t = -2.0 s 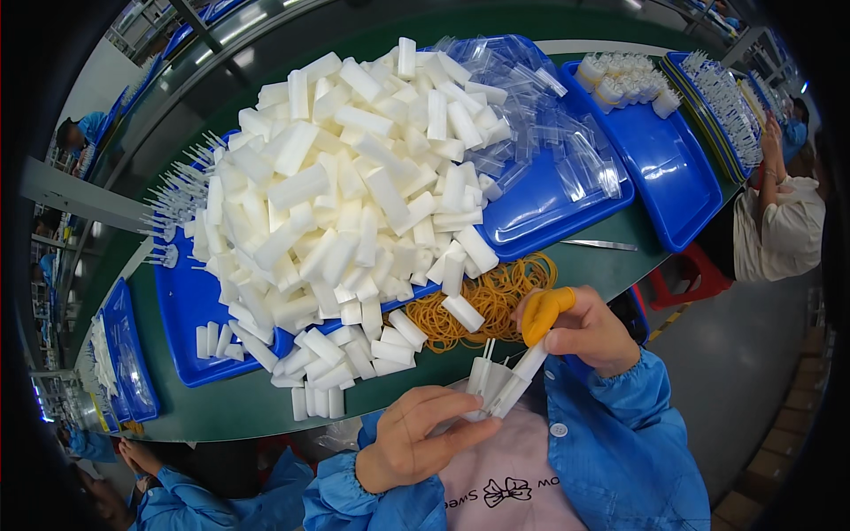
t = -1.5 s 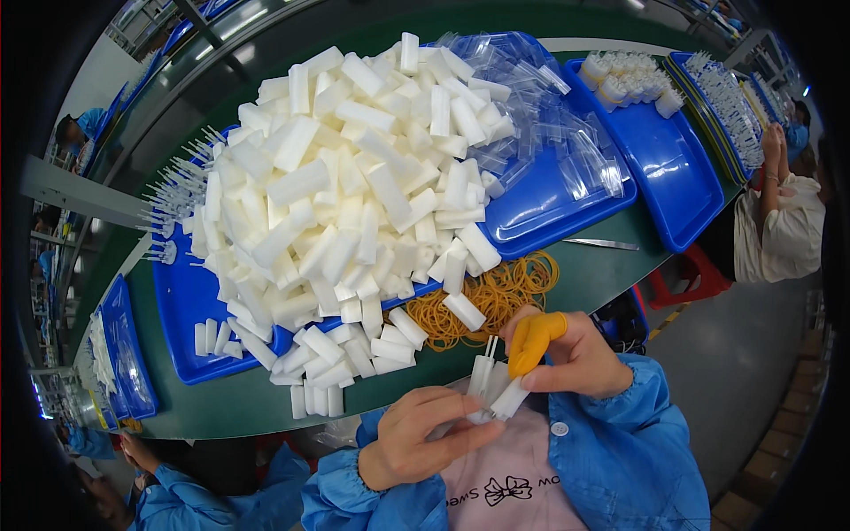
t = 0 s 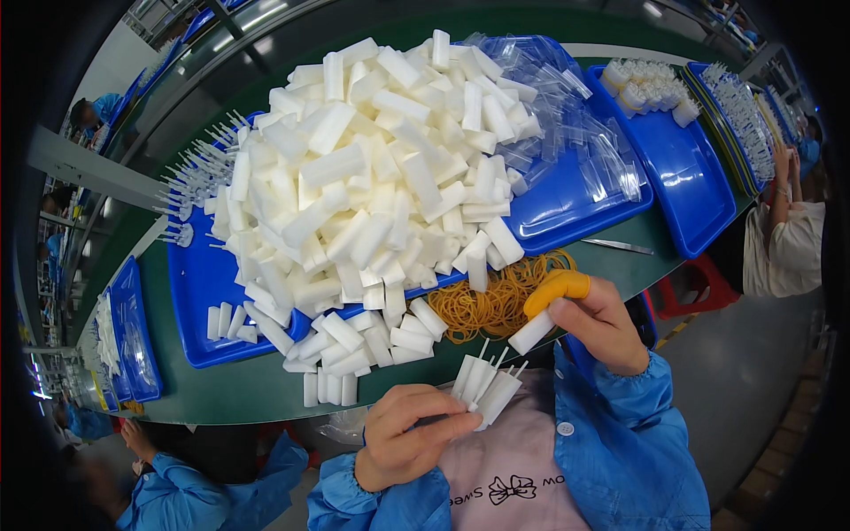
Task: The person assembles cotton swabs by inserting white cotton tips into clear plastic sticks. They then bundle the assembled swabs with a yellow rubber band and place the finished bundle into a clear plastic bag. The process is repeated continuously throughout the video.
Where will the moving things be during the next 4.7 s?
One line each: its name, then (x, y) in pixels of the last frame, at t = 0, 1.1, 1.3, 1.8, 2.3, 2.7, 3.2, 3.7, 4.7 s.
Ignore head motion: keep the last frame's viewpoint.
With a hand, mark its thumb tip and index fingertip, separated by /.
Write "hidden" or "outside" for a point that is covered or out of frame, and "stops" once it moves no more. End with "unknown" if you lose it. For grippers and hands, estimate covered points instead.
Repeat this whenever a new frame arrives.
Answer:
white pronged holder with foam pieces: (485, 389) (491, 387) (498, 385) (466, 377) (469, 371) (470, 368) (489, 370) (494, 372) (498, 370)
white foam piece: (531, 332) (506, 401) (509, 399) hidden hidden hidden hidden hidden hidden
clear plastic sleeve: hidden hidden hidden hidden hidden (581, 195) (553, 338) (556, 341) (547, 344)
left hand: (456, 425)/(472, 419) (473, 432)/(486, 419) (488, 424)/(468, 374) (468, 418)/(425, 363) (470, 414)/(430, 359) (471, 414)/(433, 358) (483, 417)/(463, 361) (482, 416)/(474, 362) (492, 408)/(471, 348)
right hand: (551, 306)/(534, 308) (524, 389)/(519, 375) (526, 386)/(521, 372) (598, 191)/(608, 161) (578, 207)/(581, 185) (581, 212)/(577, 183) (574, 349)/(573, 281) (573, 354)/(589, 298) (557, 358)/(554, 302)

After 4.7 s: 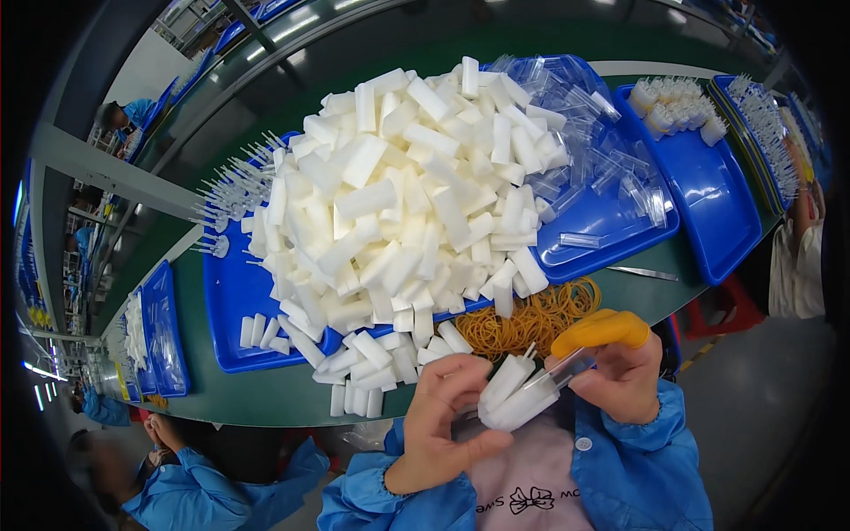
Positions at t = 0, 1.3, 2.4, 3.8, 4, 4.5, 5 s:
white pronged holder with foam pieces: (515, 394) (520, 382) (516, 376) (524, 379) (525, 379) (526, 380) (535, 388)
clear plastic sleeve: (563, 373) (532, 390) hidden hidden hidden hidden hidden
left hand: (507, 430)/(492, 372) (499, 416)/(487, 365) (495, 411)/(472, 339) (529, 434)/(491, 369) (530, 433)/(495, 371) (528, 431)/(497, 372) (529, 434)/(517, 380)
right hand: (571, 386)/(572, 333) (556, 396)/(559, 365) (571, 249)/(572, 226) (622, 327)/(624, 297) (626, 317)/(626, 288) (590, 341)/(598, 306) (584, 347)/(590, 316)

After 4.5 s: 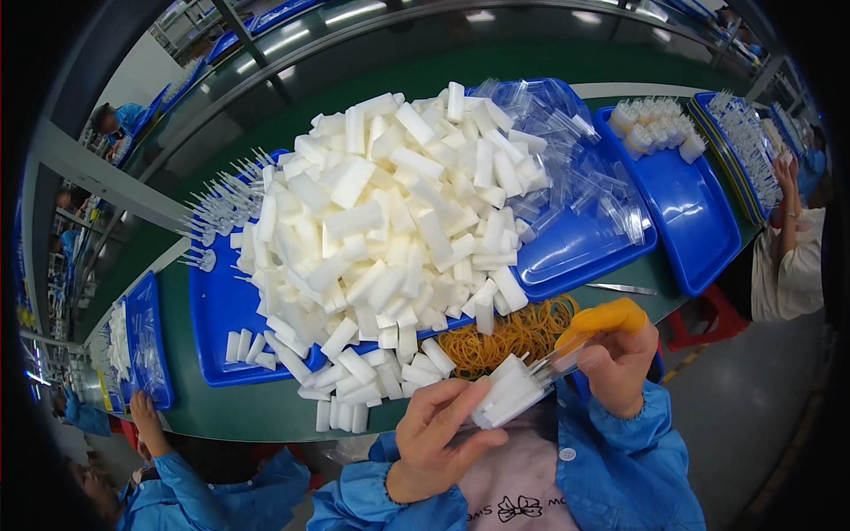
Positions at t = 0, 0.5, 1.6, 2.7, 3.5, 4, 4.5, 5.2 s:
white pronged holder with foam pieces: (509, 392) (518, 399) (508, 392) (497, 383) (504, 384) (507, 385) (516, 386) (526, 397)
clear plastic sleeve: (558, 364) (556, 369) (520, 392) hidden hidden hidden hidden hidden
clear plastic sleeve: hidden hidden hidden (601, 278) (570, 347) (558, 353) (564, 357) (572, 373)
left hand: (512, 440)/(481, 384) (514, 444)/(501, 392) (495, 433)/(474, 385) (479, 421)/(459, 376) (493, 424)/(469, 385) (498, 424)/(474, 386) (507, 432)/(490, 372) (507, 440)/(515, 400)
right hand: (570, 353)/(577, 320) (564, 359)/(569, 329) (538, 409)/(547, 378) (607, 291)/(601, 267) (579, 347)/(578, 306) (564, 359)/(572, 308) (574, 364)/(584, 316) (579, 392)/(587, 335)

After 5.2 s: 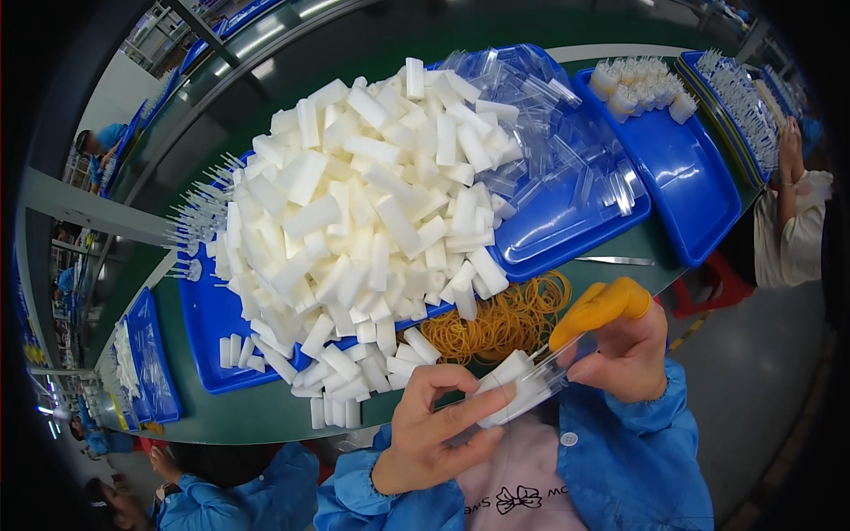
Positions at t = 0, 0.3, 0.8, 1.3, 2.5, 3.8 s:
white pronged holder with foam pieces: (514, 388) (515, 398) (518, 403) (497, 371) (483, 371) (512, 373)
clear plastic sleeve: (558, 364) (553, 391) (556, 404) (562, 360) hidden hidden
left hand: (497, 433)/(500, 392) (498, 439)/(500, 402) (489, 441)/(507, 418) (481, 424)/(460, 380) (461, 415)/(440, 364) (492, 419)/(499, 375)
right hand: (567, 383)/(573, 321) (561, 421)/(586, 381) (564, 438)/(586, 396) (575, 368)/(587, 331) (571, 203)/(589, 185) (578, 332)/(563, 305)

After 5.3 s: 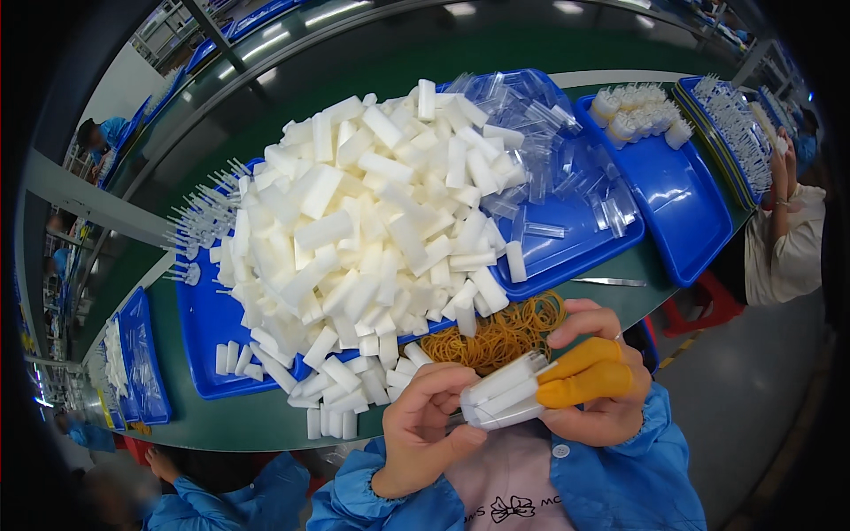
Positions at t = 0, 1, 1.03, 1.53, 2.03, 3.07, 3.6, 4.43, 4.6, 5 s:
white pronged holder with foam pieces: (505, 394) (496, 366) (497, 366) (500, 366) (507, 370) (511, 418) (485, 434) (434, 428) (471, 421) (493, 412)
clear plastic sleeve: hidden (573, 328) (571, 333) (576, 330) (547, 343) (520, 392) hidden hidden hidden hidden
yellow rubber band: hidden hidden hidden hidden hidden hidden hidden (496, 360) (476, 391) (493, 430)
left hand: (486, 433)/(471, 377) (480, 408)/(460, 356) (481, 409)/(461, 356) (485, 410)/(463, 362) (496, 415)/(484, 365) (492, 422)/(529, 387) (475, 422)/(510, 386) (477, 443)/(433, 363) (507, 441)/(476, 365) (512, 429)/(502, 395)
right hand: (538, 414)/(545, 395) (603, 325)/(590, 286) (599, 328)/(589, 285) (592, 339)/(594, 287) (564, 356)/(566, 308) (521, 470)/(508, 375) (491, 459)/(464, 418) (503, 360)/(506, 350) (497, 395)/(498, 383) (501, 465)/(477, 471)

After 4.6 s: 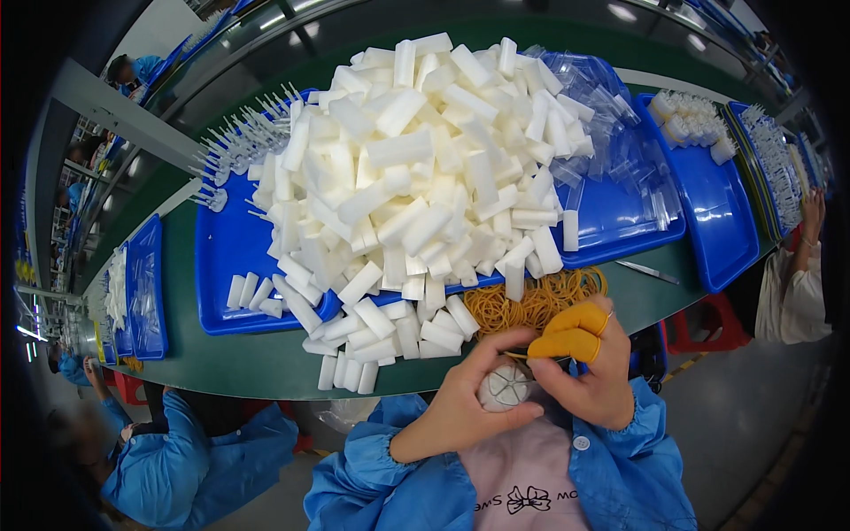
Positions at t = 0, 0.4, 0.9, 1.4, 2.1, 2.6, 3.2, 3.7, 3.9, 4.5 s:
white pronged holder with foam pieces: (503, 388) (527, 382) (467, 405) (508, 387) (506, 378) (499, 363) (516, 367) stops
yellow rubber band: (517, 354) (526, 399) (550, 400) (507, 401) (504, 394) (498, 375) stops
metal tweezers: (647, 271) (647, 271) (647, 271) (647, 271) (664, 279) (680, 287) (621, 309) (626, 298) (614, 304) (601, 313)
left hand: (537, 414)/(517, 329) (542, 402)/(539, 364) (514, 416)/(509, 361) (532, 407)/(528, 322) (524, 401)/(524, 338) (478, 354)/(518, 319) (539, 397)/(530, 328) (537, 391)/(529, 321) (534, 389)/(526, 318) (531, 392)/(524, 327)
right hand: (540, 360)/(544, 346) (528, 439)/(508, 441) (619, 405)/(611, 386) (570, 380)/(578, 339) (654, 303)/(662, 285) (663, 291)/(652, 285) (598, 325)/(574, 322) (607, 311)/(586, 312) (592, 319)/(574, 319) (580, 331)/(569, 326)

